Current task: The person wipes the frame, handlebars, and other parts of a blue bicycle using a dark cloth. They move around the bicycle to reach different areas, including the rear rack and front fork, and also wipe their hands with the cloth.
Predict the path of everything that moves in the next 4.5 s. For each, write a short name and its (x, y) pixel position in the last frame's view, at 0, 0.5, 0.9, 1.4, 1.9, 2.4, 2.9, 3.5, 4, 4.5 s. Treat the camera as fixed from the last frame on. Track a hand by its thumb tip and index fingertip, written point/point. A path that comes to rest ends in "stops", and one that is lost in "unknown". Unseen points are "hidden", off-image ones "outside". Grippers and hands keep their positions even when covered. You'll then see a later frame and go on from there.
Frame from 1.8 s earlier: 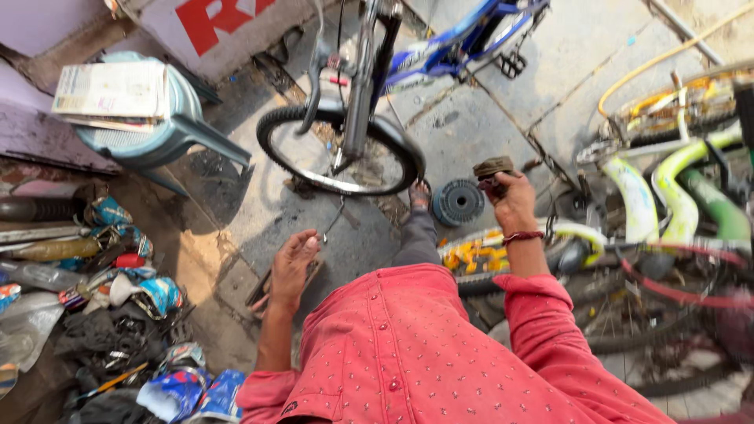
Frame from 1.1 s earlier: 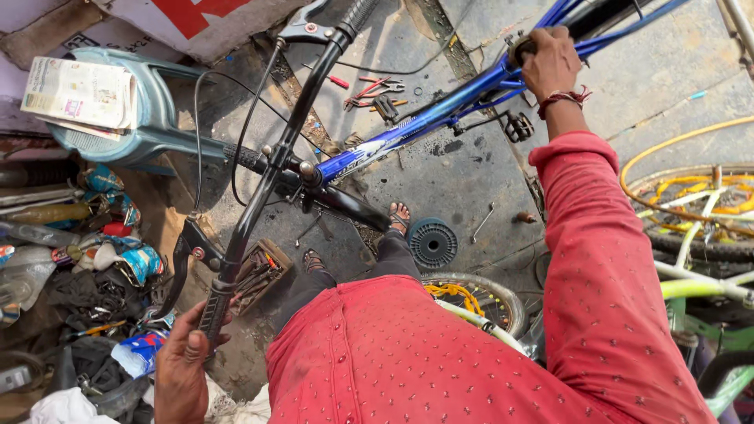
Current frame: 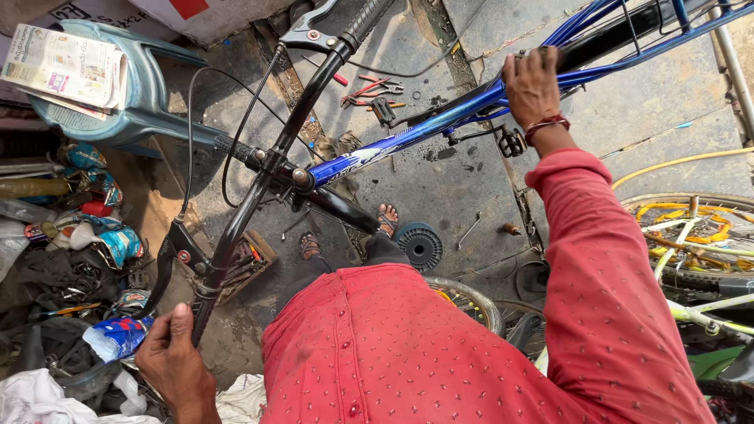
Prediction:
blue bicycle: (395, 143) (386, 142) (390, 145) (366, 163) (370, 162) (367, 161) (357, 164) (356, 172) (349, 188) (354, 184)
dark cloth: (533, 57) (565, 121) (493, 94) (400, 230) (253, 214) (235, 223) (215, 233) (164, 260) (144, 252) (150, 295)
left hand: (179, 309)/(187, 311) (181, 308)/(186, 309) (179, 307)/(185, 305) (171, 313)/(147, 306) (172, 326)/(172, 306) (185, 324)/(182, 297) (171, 341)/(180, 305) (167, 342)/(176, 314) (152, 376)/(73, 358) (91, 332)/(122, 263)
right hand: (523, 74)/(517, 49) (568, 133)/(586, 117) (496, 91)/(502, 83) (402, 227)/(399, 211) (296, 237)/(270, 226) (262, 229)/(228, 218) (244, 261)/(212, 256) (212, 285)/(192, 274) (162, 286)/(139, 275) (183, 348)/(128, 337)

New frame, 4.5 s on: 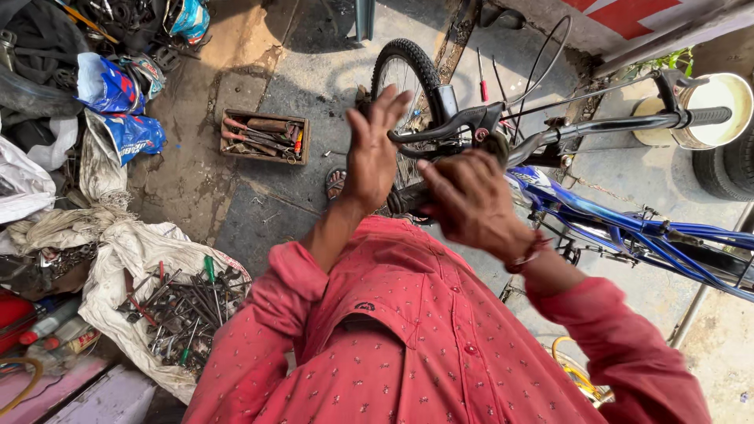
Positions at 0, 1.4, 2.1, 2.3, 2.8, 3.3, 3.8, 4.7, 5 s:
blue bicycle: (551, 198) (537, 193) (539, 203) (598, 222) (531, 196) (522, 193) (570, 206) (535, 187) (537, 182)
dark cloth: (489, 150) (455, 190) (433, 222) (503, 169) (467, 136) (473, 160) (510, 124) (413, 190) (465, 161)
left hand: (349, 113)/(392, 82) (419, 115)/(444, 101) (413, 118)/(437, 101) (418, 118)/(438, 99) (421, 120)/(445, 101) (422, 119)/(440, 96) (422, 99)/(443, 84) (422, 104)/(443, 88) (428, 89)/(447, 71)
right hand: (427, 205)/(424, 159) (399, 215)/(395, 201) (434, 213)/(406, 178) (468, 180)/(450, 153) (414, 217)/(416, 206) (401, 183)/(402, 179) (439, 194)/(440, 183) (393, 203)/(395, 182) (392, 193)/(397, 184)

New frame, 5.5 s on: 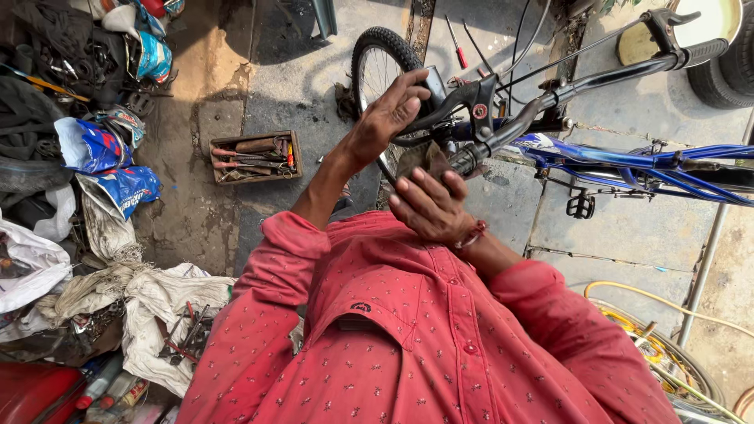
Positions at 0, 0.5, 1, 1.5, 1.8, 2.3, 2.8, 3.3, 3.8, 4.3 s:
blue bicycle: (556, 153) (568, 157) (624, 151) (639, 149) (674, 156) (679, 154) (673, 143) (668, 134) (666, 122) (649, 128)
dark cloth: (426, 163) (480, 148) (537, 132) (550, 106) (556, 139) (578, 74) (584, 75) (692, 88) (651, 117) (687, 75)
left hand: (417, 97)/(426, 70) (409, 103)/(426, 83) (419, 132)/(400, 75) (471, 191)/(448, 103) (473, 200)/(453, 110) (472, 195)/(449, 110) (472, 177)/(444, 98) (473, 162)/(437, 107) (476, 137)/(444, 88) (466, 116)/(436, 59)
right hand: (403, 197)/(395, 194) (450, 181)/(437, 149) (524, 153)/(539, 122) (510, 106)/(539, 91) (589, 129)/(600, 118) (560, 125)/(566, 80) (571, 118)/(582, 78) (701, 87)/(741, 58) (644, 109)/(660, 102) (681, 91)/(696, 92)

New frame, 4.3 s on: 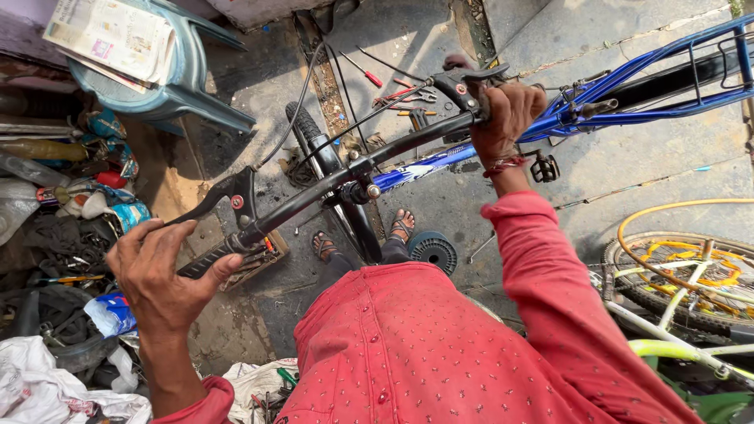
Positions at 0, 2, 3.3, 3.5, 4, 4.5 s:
blue bicycle: (448, 158) (404, 211) (454, 191) (440, 196) (425, 209) (423, 208)
dark cloth: (469, 80) hidden (478, 123) (487, 100) (460, 117) (347, 197)
left hand: (244, 262)/(194, 232) (111, 273)/(135, 209) (165, 276)/(162, 227) (162, 267)/(160, 224) (159, 267)/(159, 225) (179, 267)/(178, 230)

